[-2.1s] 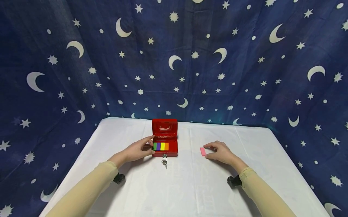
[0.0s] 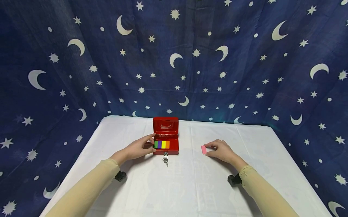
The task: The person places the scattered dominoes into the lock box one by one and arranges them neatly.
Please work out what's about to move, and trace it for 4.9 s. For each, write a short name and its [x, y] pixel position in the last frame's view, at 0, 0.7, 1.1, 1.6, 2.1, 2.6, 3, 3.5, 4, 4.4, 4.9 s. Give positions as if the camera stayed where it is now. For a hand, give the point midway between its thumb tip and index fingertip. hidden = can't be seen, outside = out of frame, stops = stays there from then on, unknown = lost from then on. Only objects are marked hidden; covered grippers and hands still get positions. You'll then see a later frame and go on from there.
pink domino: [204, 149] [204, 149] [204, 150] [204, 150] [201, 146] [193, 145] [189, 144] [184, 143] [180, 142] [177, 141] [173, 141]
right hand: [207, 151] [207, 151] [207, 151] [207, 152] [203, 148] [196, 146] [191, 145] [187, 144] [183, 143] [179, 142] [175, 142]

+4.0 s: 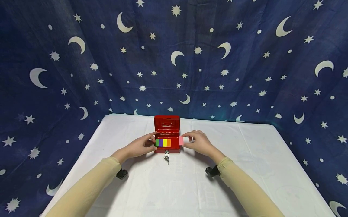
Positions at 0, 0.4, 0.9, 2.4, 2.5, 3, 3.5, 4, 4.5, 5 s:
pink domino: [181, 140] [178, 139] [175, 139] [173, 141] stops
right hand: [184, 141] [180, 141] [177, 140] [176, 143] stops

